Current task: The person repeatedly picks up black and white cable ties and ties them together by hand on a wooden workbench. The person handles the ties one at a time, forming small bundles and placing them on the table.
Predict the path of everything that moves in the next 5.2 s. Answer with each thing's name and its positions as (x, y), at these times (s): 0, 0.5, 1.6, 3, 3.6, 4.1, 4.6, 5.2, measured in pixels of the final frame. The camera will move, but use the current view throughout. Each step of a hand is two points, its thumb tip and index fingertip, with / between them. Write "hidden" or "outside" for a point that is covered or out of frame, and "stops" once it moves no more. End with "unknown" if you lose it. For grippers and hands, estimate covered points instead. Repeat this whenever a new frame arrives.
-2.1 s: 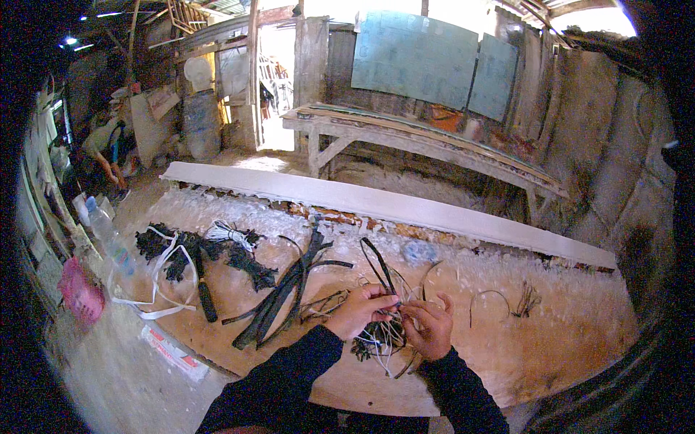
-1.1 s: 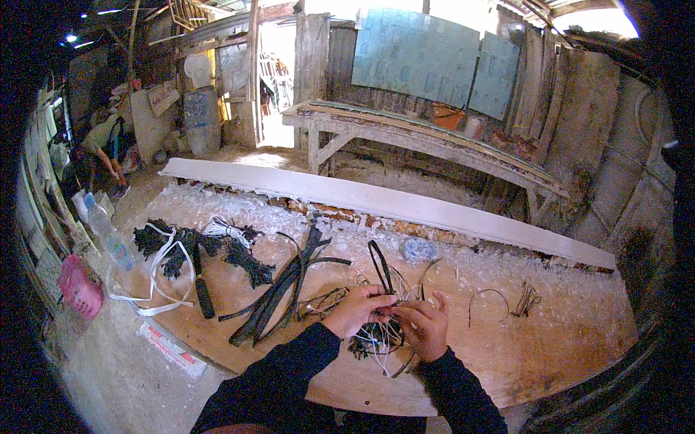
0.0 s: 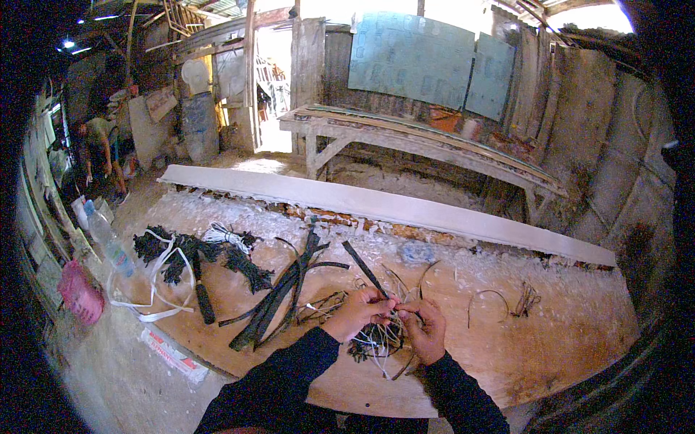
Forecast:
black looped cord tie: (370, 276) (378, 295) (411, 289) (424, 293) (419, 299) (404, 310) stops
left hand: (393, 302)/(395, 304) (396, 315)/(398, 311) (400, 316)/(391, 306) (393, 309)/(388, 293) (395, 313)/(389, 294) (398, 313)/(388, 292) (400, 317)/(398, 309) (397, 310)/(384, 285)
right hand: (402, 316)/(401, 310) (404, 311)/(401, 311) (400, 315)/(396, 319) (403, 319)/(401, 311) (407, 313)/(405, 312) (408, 308)/(408, 312) (412, 306)/(412, 306) (406, 310)/(406, 303)

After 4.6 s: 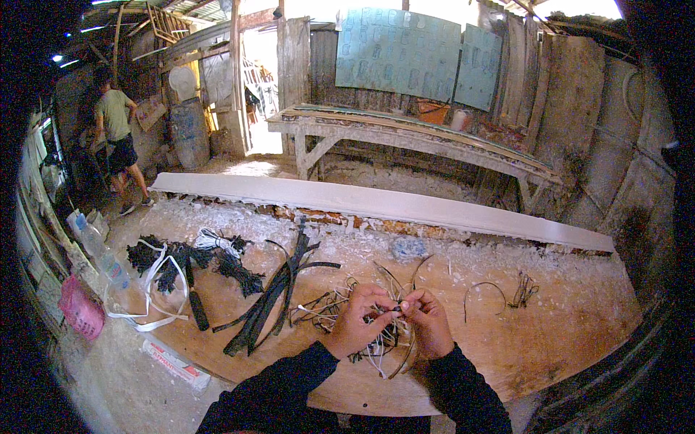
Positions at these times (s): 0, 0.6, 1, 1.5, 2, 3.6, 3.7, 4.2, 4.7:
left hand: (393, 315)/(391, 307) (390, 308)/(375, 283) (389, 313)/(385, 296) (392, 309)/(387, 300) (391, 307)/(393, 303) (395, 314)/(392, 307) (394, 317)/(392, 313) stops
right hand: (405, 303)/(405, 303) (399, 308)/(398, 301) (401, 310)/(402, 307) (398, 312)/(399, 311) (403, 309)/(398, 308) (398, 313)/(401, 310) (397, 316)/(399, 314) (398, 317)/(398, 314) (398, 318)/(394, 317)

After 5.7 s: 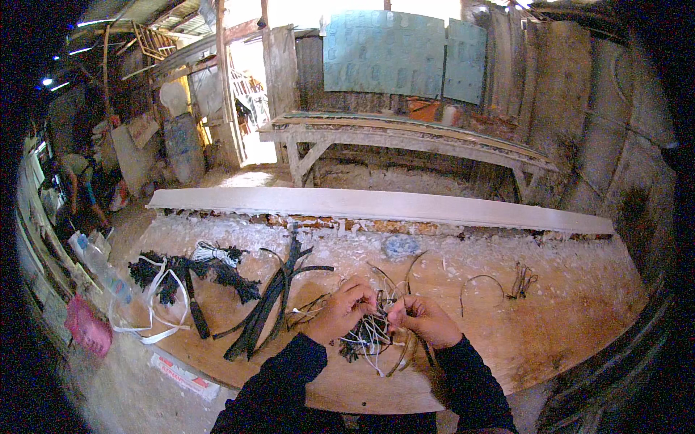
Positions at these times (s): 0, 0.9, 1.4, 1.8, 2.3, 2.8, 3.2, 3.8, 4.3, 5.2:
black looped cord tie: (383, 311) (385, 314) (378, 340) (376, 346) (388, 323) (392, 311) (390, 311) (383, 310) stops
left hand: (375, 307)/(371, 304) (385, 321)/(385, 312) (390, 351)/(389, 345) (386, 362)/(382, 354) (370, 318)/(389, 323) (390, 319)/(391, 306) (388, 316)/(389, 310) (378, 304)/(378, 300) (383, 317)/(381, 316) (383, 324)/(385, 330)
right hand: (391, 319)/(392, 320) (387, 308)/(389, 320) (389, 339)/(401, 350) (386, 349)/(412, 350) (394, 303)/(382, 319) (405, 290)/(404, 314) (395, 295)/(392, 317) (390, 303)/(384, 318) (395, 302)/(386, 311) (389, 313)/(389, 329)

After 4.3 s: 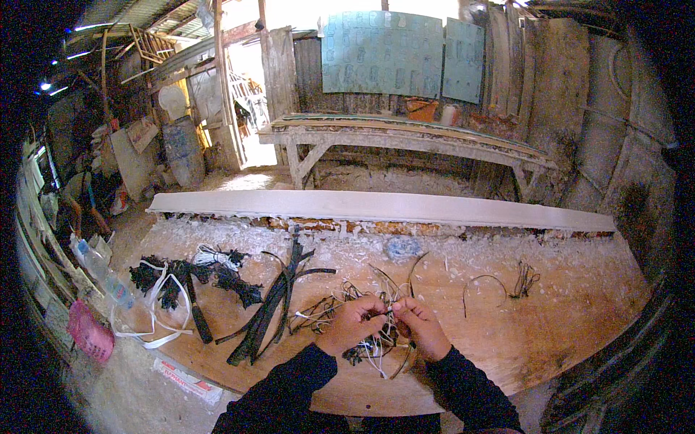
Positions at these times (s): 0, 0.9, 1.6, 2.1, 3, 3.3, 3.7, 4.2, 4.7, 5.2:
black looped cord tie: (390, 311) (388, 315) (386, 341) (408, 311) (412, 298) (410, 290) (397, 296) (383, 292) (401, 306) (348, 305)
left hand: (387, 319)/(384, 318) (386, 326)/(388, 332) (377, 354)/(374, 357) (398, 322)/(397, 308) (395, 323)/(391, 303) (386, 314)/(382, 295) (373, 305)/(374, 292) (367, 289)/(365, 293) (391, 323)/(386, 324) (340, 280)/(337, 277)
right hand: (398, 305)/(389, 313) (392, 315)/(393, 331) (388, 351)/(396, 359) (418, 293)/(413, 297) (419, 291)/(415, 289) (395, 307)/(397, 296) (427, 289)/(426, 281) (401, 311)/(400, 302) (417, 293)/(412, 282) (364, 342)/(360, 334)

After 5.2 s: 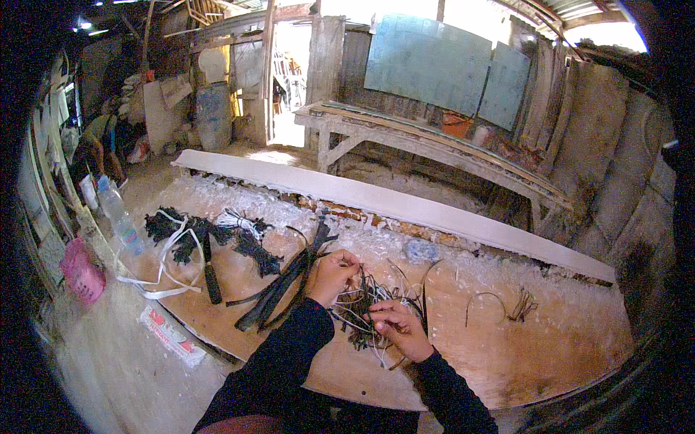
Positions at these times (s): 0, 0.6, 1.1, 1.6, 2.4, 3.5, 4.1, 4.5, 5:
black looped cord tie: (365, 292) (416, 314) (401, 302) (382, 308) (421, 315) (408, 316) (421, 324) (394, 296) (381, 312)
left hand: (360, 268)/(357, 265) (393, 329)/(391, 324) (383, 296)/(375, 295) (372, 284)/(368, 281) (407, 339)/(393, 333) (394, 325)/(391, 321) (413, 358)/(401, 349) (372, 287)/(366, 286) (375, 290)/(369, 290)
right hand: (375, 329)/(372, 321) (434, 304)/(439, 307) (422, 307)/(426, 306) (393, 345)/(392, 337) (434, 300)/(436, 299) (425, 312)/(431, 314) (429, 305)/(431, 297) (411, 313)/(413, 310) (389, 343)/(391, 335)

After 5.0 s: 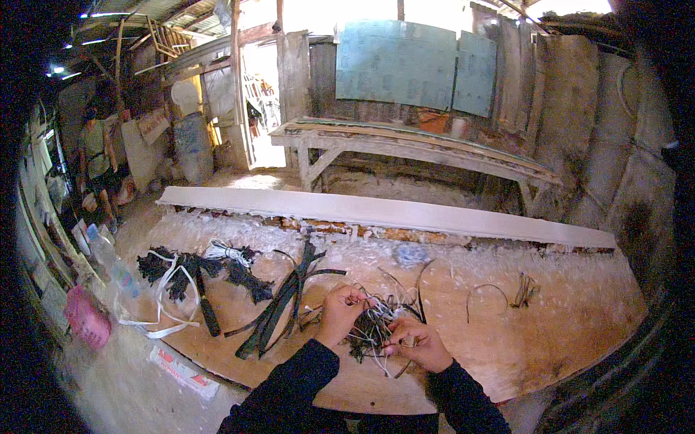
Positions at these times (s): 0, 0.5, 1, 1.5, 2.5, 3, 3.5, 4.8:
black looped cord tie: (378, 322) (412, 324) (395, 310) (361, 316) (405, 323) (415, 322) (393, 305) (379, 315)
left hand: (370, 301)/(363, 302) (398, 353)/(387, 345) (375, 309)/(362, 313) (350, 294)/(348, 295) (393, 332)/(390, 331) (405, 357)/(394, 359) (369, 300)/(369, 299) (361, 296)/(357, 295)
right hand: (389, 352)/(390, 344) (427, 309)/(431, 311) (412, 315)/(414, 311) (373, 357)/(365, 347) (414, 317)/(418, 319) (421, 307)/(424, 303) (412, 314)/(418, 315) (394, 331)/(397, 332)

